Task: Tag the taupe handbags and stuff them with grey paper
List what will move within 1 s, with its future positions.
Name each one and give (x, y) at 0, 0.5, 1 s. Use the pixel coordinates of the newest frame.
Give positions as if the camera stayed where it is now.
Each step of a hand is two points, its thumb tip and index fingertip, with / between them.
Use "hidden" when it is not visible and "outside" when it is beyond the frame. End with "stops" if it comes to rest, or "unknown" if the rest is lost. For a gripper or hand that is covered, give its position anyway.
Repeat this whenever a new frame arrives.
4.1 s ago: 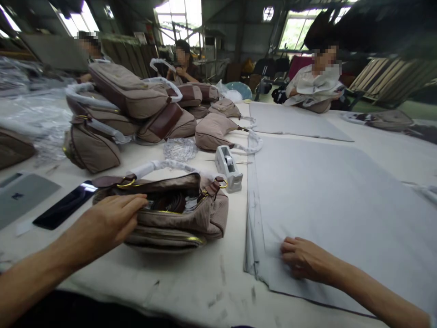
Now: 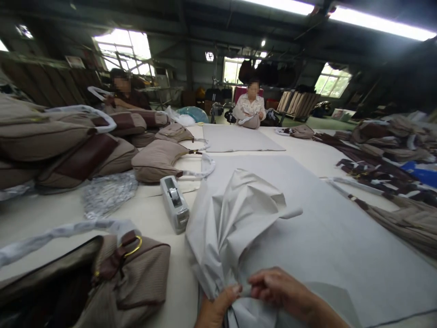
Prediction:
grey paper sheet: (236, 237) (147, 290) (166, 274)
left hand: (236, 287)/(235, 278) (227, 296)/(231, 295) (209, 308)/(207, 291)
right hand: (265, 276)/(246, 272) (196, 265)/(189, 265) (234, 281)/(226, 272)

